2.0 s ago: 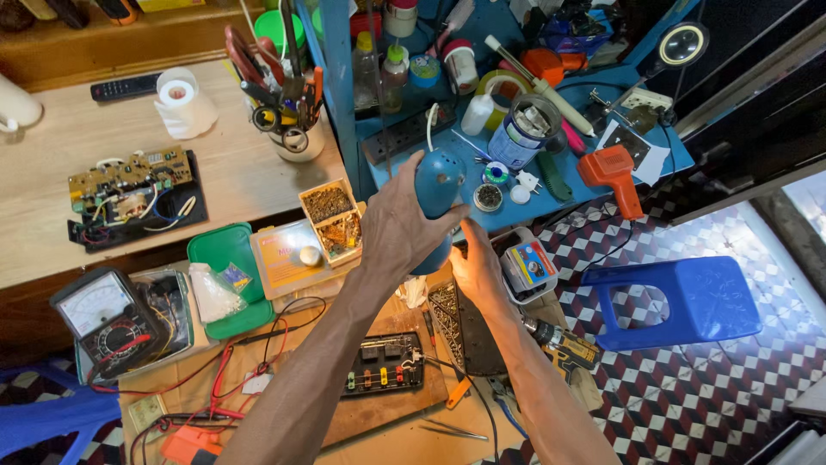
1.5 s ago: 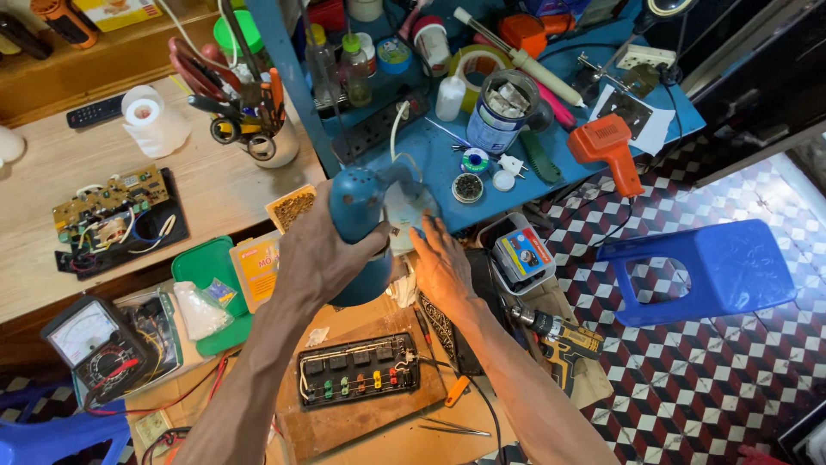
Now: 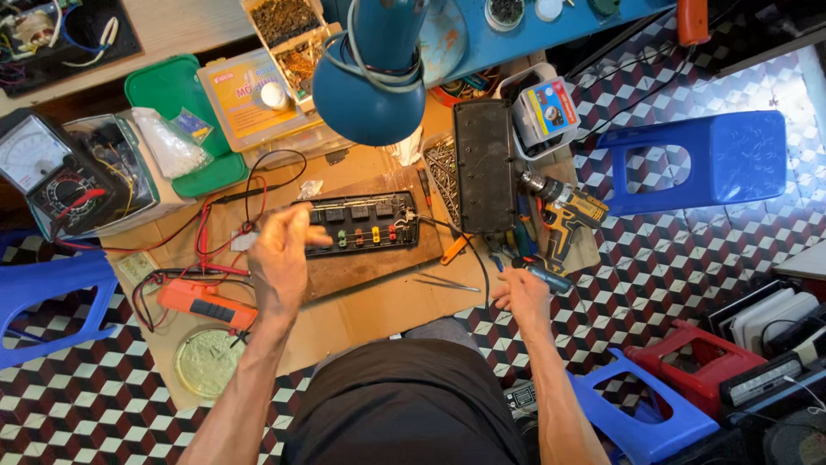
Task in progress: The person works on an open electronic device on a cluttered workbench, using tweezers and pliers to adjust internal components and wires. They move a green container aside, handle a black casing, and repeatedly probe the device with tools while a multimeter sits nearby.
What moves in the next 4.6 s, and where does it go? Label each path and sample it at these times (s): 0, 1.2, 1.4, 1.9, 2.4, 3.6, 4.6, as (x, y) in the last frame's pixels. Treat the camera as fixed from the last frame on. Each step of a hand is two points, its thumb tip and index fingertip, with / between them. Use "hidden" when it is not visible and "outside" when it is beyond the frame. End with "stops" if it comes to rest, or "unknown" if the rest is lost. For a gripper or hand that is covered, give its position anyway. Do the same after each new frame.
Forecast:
metal tweezers: (445, 283) (326, 258) (341, 219) (328, 205) (330, 202) (291, 205) (312, 194)
left hand: (301, 216)/(311, 209) (297, 245)/(319, 238) (283, 236)/(300, 235) (311, 252)/(301, 244) (311, 246)/(304, 243) (272, 249)/(285, 257) (277, 242)/(290, 238)
right hand: (507, 268)/(501, 275) (310, 266)/(306, 248) (320, 220)/(325, 210) (313, 205)/(321, 200) (316, 202)/(322, 198) (282, 206)/(283, 197) (300, 198)/(302, 193)

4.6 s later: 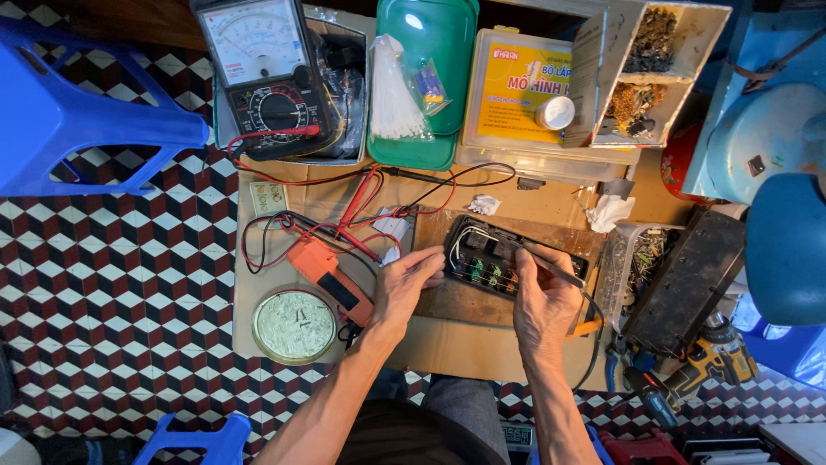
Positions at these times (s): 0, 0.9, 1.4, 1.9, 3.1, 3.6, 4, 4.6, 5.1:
metal tweezers: (552, 267) (599, 282) (625, 319) (619, 323) (471, 314) (506, 331) (563, 344) (558, 331) (577, 334)
left hand: (438, 260)/(440, 251) (528, 228)/(535, 227) (533, 185)/(538, 196) (534, 180)/(535, 187) (426, 279)/(421, 257) (452, 287)/(455, 270) (470, 298)/(479, 283) (490, 301)/(501, 284) (515, 280)/(509, 277)
right hand: (524, 256)/(525, 248) (586, 269)/(585, 262) (620, 314)/(621, 305) (617, 320)/(614, 311) (463, 314)/(469, 306) (497, 330)/(503, 322) (555, 336)/(556, 332) (551, 325)/(553, 322) (571, 331)/(571, 326)

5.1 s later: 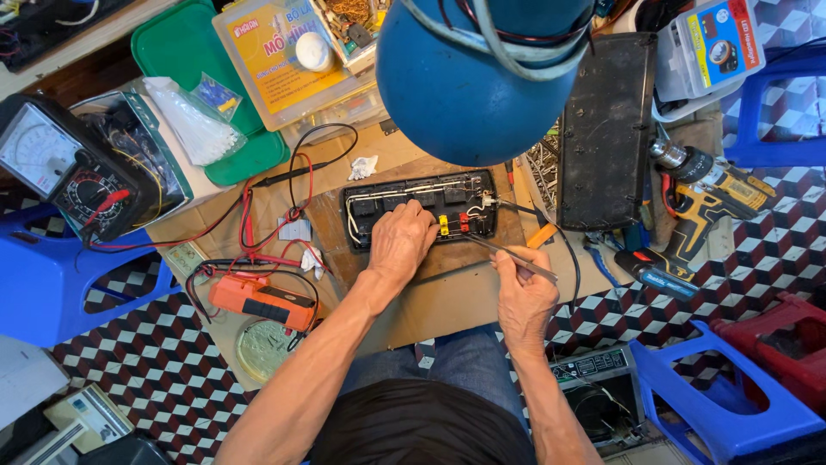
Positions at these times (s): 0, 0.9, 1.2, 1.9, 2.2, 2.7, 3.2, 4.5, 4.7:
metal tweezers: (511, 256) (526, 231) (530, 226) (532, 222) (531, 223) (552, 215) (534, 206) (541, 209) (533, 210)
left hand: (433, 229)/(425, 229) (456, 219)/(451, 207) (463, 219)/(455, 198) (464, 205)/(464, 200) (468, 203)/(465, 199) (476, 191)/(474, 187) (469, 195)/(464, 189) (453, 197)/(450, 199) (455, 200)/(455, 193)
right hand: (500, 255)/(504, 250) (515, 230)/(516, 225) (517, 222)/(519, 219) (526, 216)/(524, 215) (518, 220)/(515, 218) (539, 213)/(539, 208) (523, 202)/(523, 199) (520, 201)/(523, 198) (515, 205)/(518, 200)

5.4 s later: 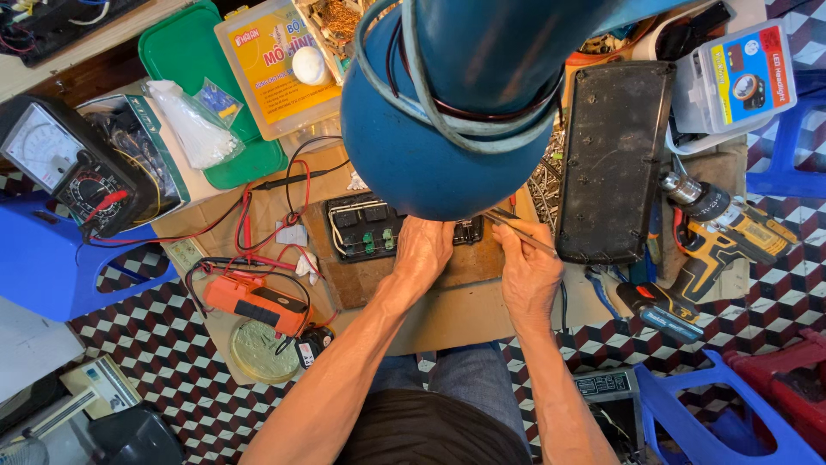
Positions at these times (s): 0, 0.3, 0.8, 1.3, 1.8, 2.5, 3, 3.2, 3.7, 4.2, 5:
metal tweezers: (521, 234) (524, 234) (522, 232) (524, 234) (524, 242) (527, 238) (528, 246) (531, 246) (529, 247) (523, 249) (578, 329)
left hand: (449, 218)/(453, 212) (437, 224)/(442, 214) (453, 222)/(446, 217) (451, 212)/(443, 215) (458, 226)/(457, 214) (457, 228)/(464, 219) (461, 227)/(462, 217) (461, 224)/(461, 217) (463, 228)/(460, 222) (463, 227)/(462, 217) (386, 260)/(375, 184)
right hand: (505, 229)/(507, 226) (507, 230)/(509, 224) (508, 230)/(509, 226) (507, 229)/(508, 224) (511, 237)/(515, 233) (515, 234)/(518, 230) (517, 239)/(520, 236) (521, 241)/(524, 239) (518, 240)/(521, 238) (514, 242)/(515, 240) (563, 342)/(545, 329)

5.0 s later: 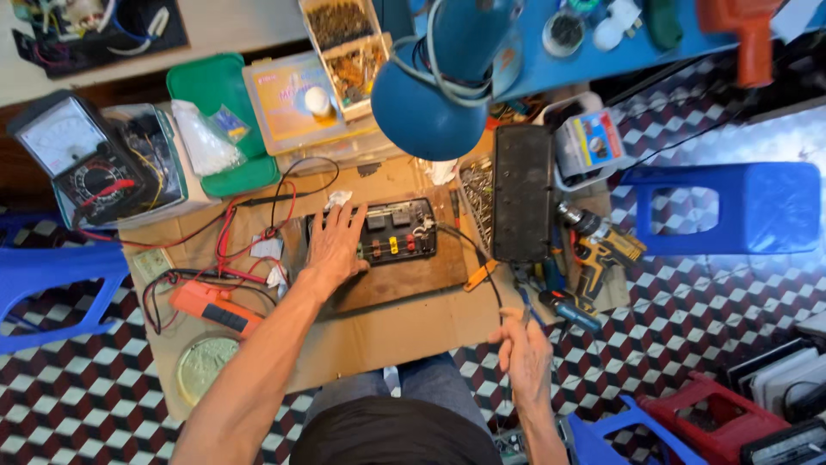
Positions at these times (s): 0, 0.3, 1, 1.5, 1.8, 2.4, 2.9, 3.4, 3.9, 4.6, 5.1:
metal tweezers: (525, 314) (535, 352) (509, 257) (480, 258) (507, 260) hidden hidden hidden (437, 246) (475, 320) (463, 311)
clear LED headlight box with blue and red label: (589, 142) (589, 142) (589, 142) (589, 142) (589, 142) (589, 142) (631, 131) (600, 215) (318, 168) outside outside
left hand: (367, 271)/(364, 204) (367, 244)/(360, 215) (319, 347)/(316, 331) (332, 380)/(313, 370) (344, 343)/(343, 328) (430, 271)/(429, 258) (505, 249)/(502, 235) (560, 225)/(526, 207) (285, 178)/(296, 168) (203, 59)/(204, 53) (261, 129)/(203, 139)
right hand: (515, 323)/(500, 318) (515, 347)/(504, 357) (505, 269)/(508, 250) (469, 278)/(469, 252) (487, 270)/(489, 268) (608, 183)/(653, 149) (616, 154)/(662, 111) (598, 248)/(634, 174) (415, 267)/(422, 198) (450, 320)/(463, 304) (442, 308)/(453, 291)

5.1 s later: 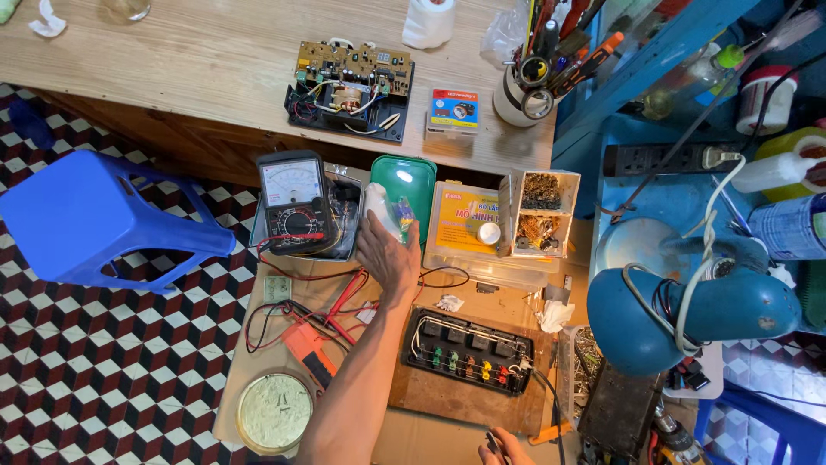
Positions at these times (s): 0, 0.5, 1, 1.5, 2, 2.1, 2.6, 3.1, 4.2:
metal tweezers: (493, 444) (508, 433) (461, 398) (451, 401) (451, 401) (451, 401) (451, 401) (451, 401) hidden
plastic bags of white swabs and small coloured parts: (387, 213) (409, 207) (385, 264) (347, 325) (337, 331) (335, 328) (332, 332) (318, 329) (304, 328)
green plastic lid: (404, 191) (404, 191) (404, 191) (404, 191) (384, 215) (384, 218) (376, 224) (343, 304) (343, 304)
left hand: (416, 226)/(368, 213) (424, 224)/(395, 212) (397, 276)/(390, 266) (356, 342)/(359, 336) (343, 350)/(344, 334) (339, 346)/(344, 334) (347, 349)/(351, 343) (330, 340)/(341, 339) (316, 337)/(330, 331)
right hand: (480, 436)/(491, 420) (492, 432)/(493, 411) (494, 432)/(481, 393) (375, 250)/(376, 234) (398, 175)/(398, 160) (398, 178)/(394, 170) (393, 208)/(386, 187) (381, 263)/(374, 240) (414, 253)/(412, 259)

